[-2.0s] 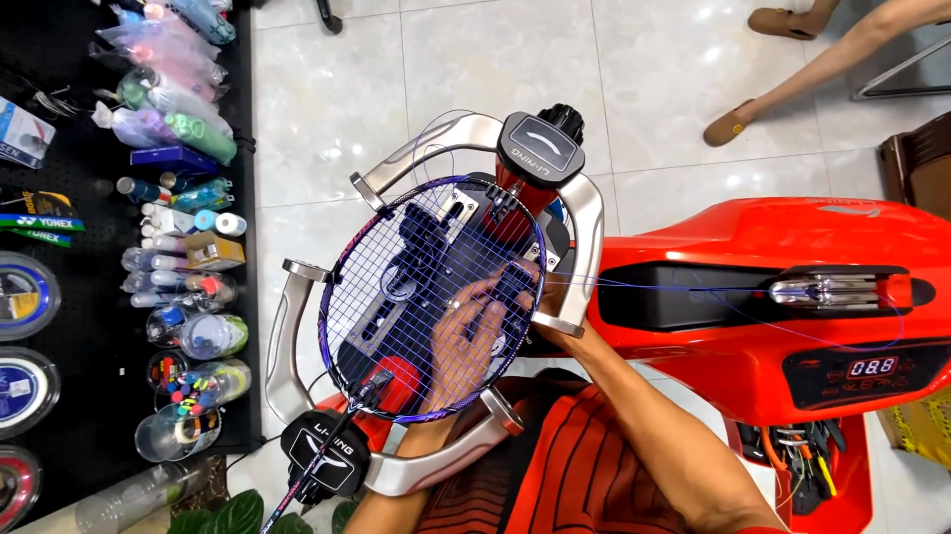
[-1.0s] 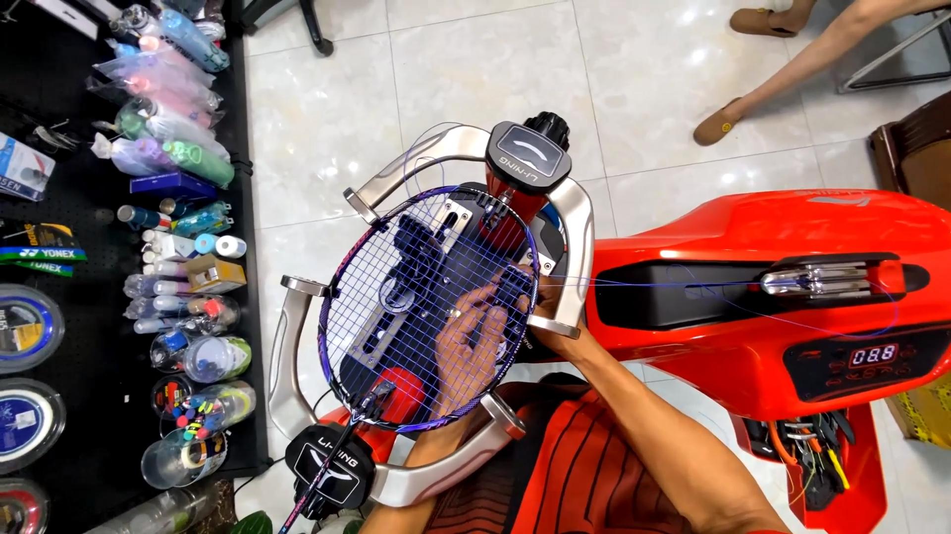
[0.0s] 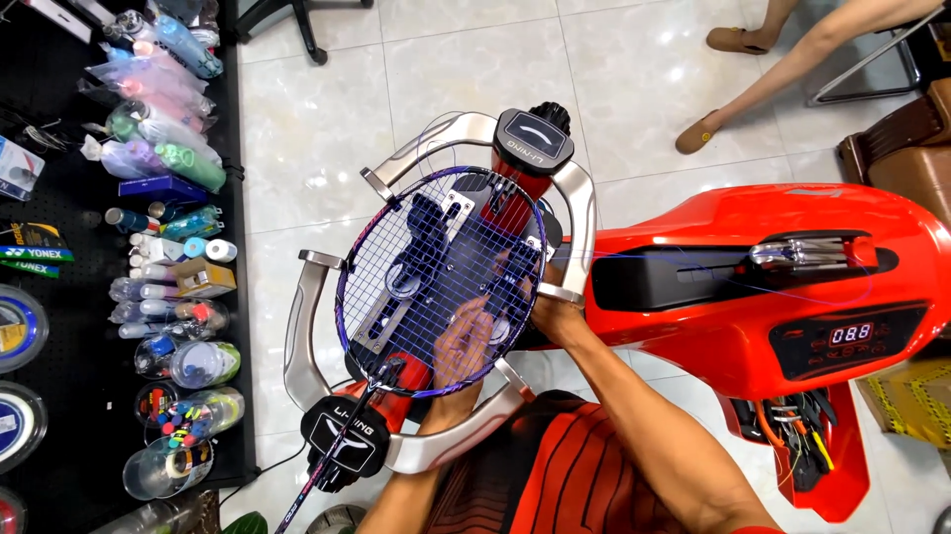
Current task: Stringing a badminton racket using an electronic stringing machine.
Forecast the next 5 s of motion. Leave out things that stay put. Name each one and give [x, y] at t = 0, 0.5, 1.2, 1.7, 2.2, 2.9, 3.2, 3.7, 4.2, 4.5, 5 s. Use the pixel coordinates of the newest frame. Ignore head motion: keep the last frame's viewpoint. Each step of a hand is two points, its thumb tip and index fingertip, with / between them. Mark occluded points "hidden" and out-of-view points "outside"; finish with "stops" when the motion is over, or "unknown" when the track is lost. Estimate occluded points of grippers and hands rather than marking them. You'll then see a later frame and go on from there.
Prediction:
purple badminton racket: [441, 282] [441, 282] [441, 282] [441, 282] [441, 282] [441, 282] [441, 282] [405, 278] [400, 286] [429, 306] [446, 316]
racket mounting turntable with silver arms: [444, 292] [444, 292] [444, 292] [444, 292] [444, 292] [444, 292] [444, 292] [408, 290] [404, 296] [429, 314] [451, 320]
black string clamp: [519, 267] [519, 276] [515, 275] [517, 273] [516, 270] [509, 286] stops
left hand: [488, 316]/[502, 317] [490, 312]/[504, 309] [491, 318]/[501, 321] [496, 315]/[500, 315] [492, 311]/[498, 311] [511, 292]/[491, 275] [527, 309]/[491, 278] [495, 350]/[482, 317] [496, 384]/[484, 365] [503, 410]/[460, 396] [496, 419]/[480, 400]
right hand: [505, 280]/[502, 265] [509, 277]/[504, 266] [521, 273]/[524, 253] [535, 253]/[528, 241] [521, 260]/[523, 240] [506, 266]/[510, 251] [522, 282]/[523, 263] [788, 351]/[781, 331] [823, 270]/[860, 236] [782, 281]/[798, 255] [794, 288]/[819, 242]

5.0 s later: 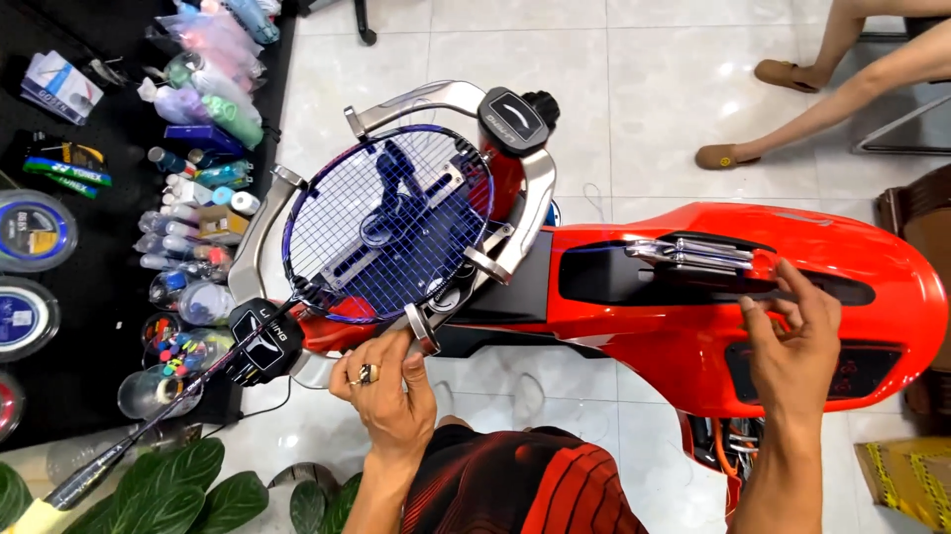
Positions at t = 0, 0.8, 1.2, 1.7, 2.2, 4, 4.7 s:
purple badminton racket: [388, 224] [404, 238] [418, 227] [421, 215] [447, 212] [500, 203] [507, 211]
racket mounting turntable with silver arms: [395, 236] [405, 251] [420, 241] [424, 232] [449, 229] [496, 220] [500, 229]
thin blue racket string: [587, 248] hidden hidden [589, 289] [568, 303] [756, 396] [229, 285]
left hand: [420, 348]/[412, 331] [331, 330]/[329, 328] [437, 362]/[414, 340] [376, 310]/[362, 301] [477, 332]/[439, 281] [458, 300]/[454, 287] [61, 344]/[36, 272]
right hand: [748, 308]/[779, 266] [683, 317]/[685, 298] [577, 246]/[583, 225] [635, 303]/[616, 319] [672, 290]/[646, 329] outside [565, 358]/[606, 323]

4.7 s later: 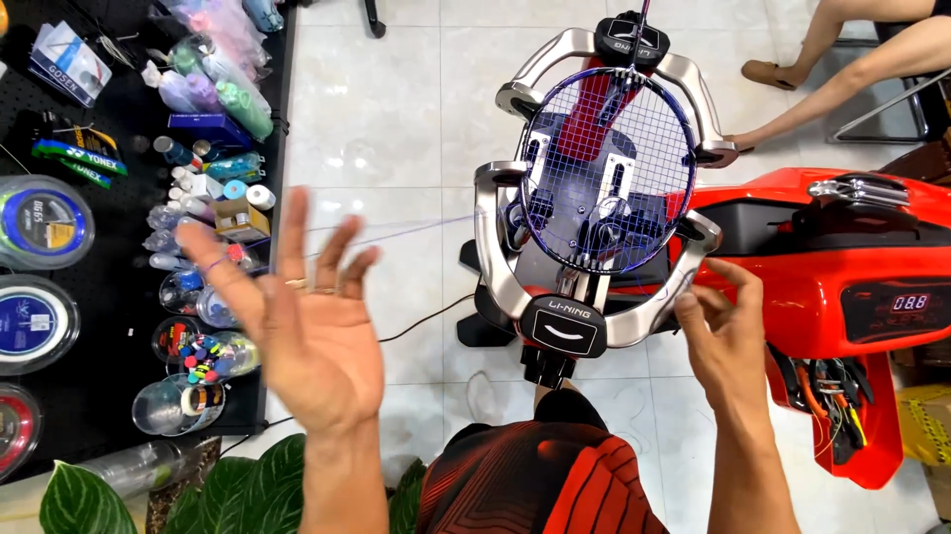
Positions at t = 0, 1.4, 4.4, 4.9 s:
purple badminton racket: [606, 171] [607, 173] [582, 159] [582, 160]
racket mounting turntable with silver arms: [599, 188] [600, 191] [577, 175] [578, 176]
thin blue racket string: [394, 231] [688, 306] hidden hidden
left hand: [278, 277]/[190, 221] [521, 220]/[512, 211] [631, 254]/[586, 238] [633, 254]/[587, 241]
right hand: [680, 301]/[713, 266] [730, 307]/[723, 309] unknown

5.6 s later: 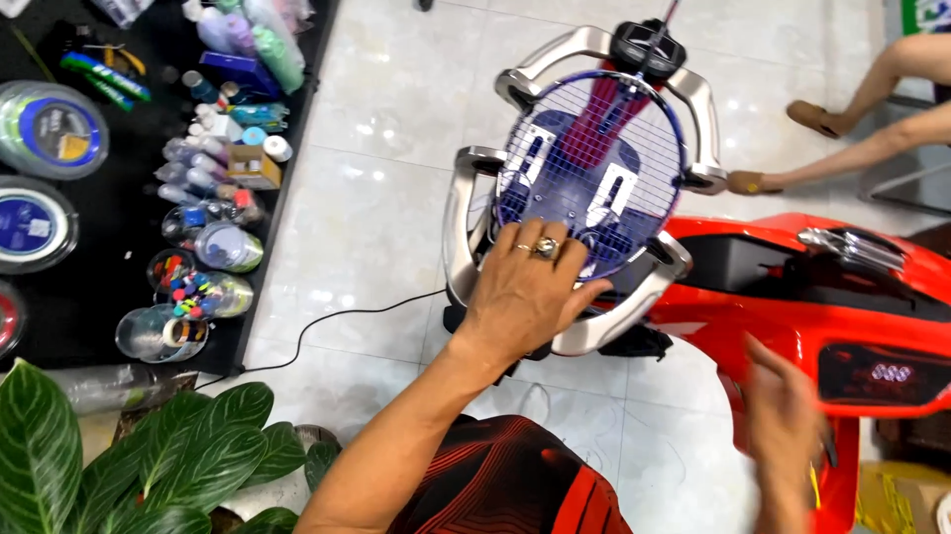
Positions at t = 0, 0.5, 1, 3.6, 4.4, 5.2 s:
purple badminton racket: [590, 175] [598, 175] [598, 171] [570, 151] stops
thin blue racket string: [698, 349] [691, 308] [690, 343] hidden [698, 456] [553, 442]
left hand: [607, 278]/[574, 252] [610, 280]/[576, 246] [606, 276]/[582, 250] [614, 446]/[617, 460] outside [585, 397]/[597, 384]
right hand: [759, 385]/[760, 350] [799, 349]/[752, 374] [850, 378]/[820, 430] unknown

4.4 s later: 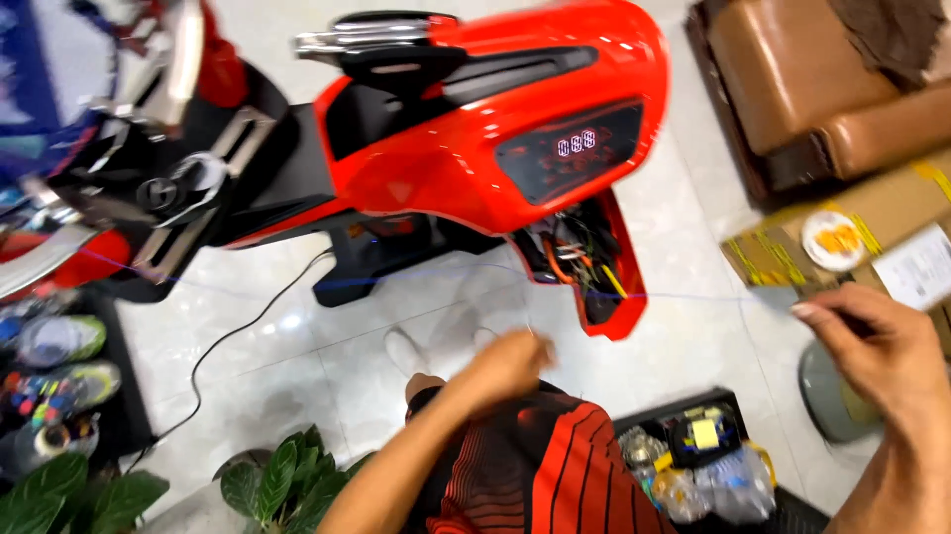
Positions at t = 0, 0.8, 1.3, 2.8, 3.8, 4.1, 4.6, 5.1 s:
purple badminton racket: [45, 82] [45, 82] [45, 82] [18, 56] [32, 53] [37, 56] [36, 59] [45, 63]
racket mounting turntable with silver arms: [82, 133] [82, 133] [82, 133] [26, 77] [38, 74] [43, 77] [41, 80] [50, 80]
thin blue racket string: [490, 282] [201, 374] [134, 367] [49, 210] [26, 206] [17, 210] [38, 205] [51, 203]
left hand: [541, 350]/[542, 347] [86, 336]/[125, 311] outside outside outside outside outside outside
right hand: [800, 313]/[798, 311] [282, 441]/[289, 427] [270, 434]/[280, 421] [155, 223]/[120, 172] [126, 231]/[90, 207] [106, 235]/[65, 205] [139, 239]/[103, 195] [144, 237]/[110, 186]

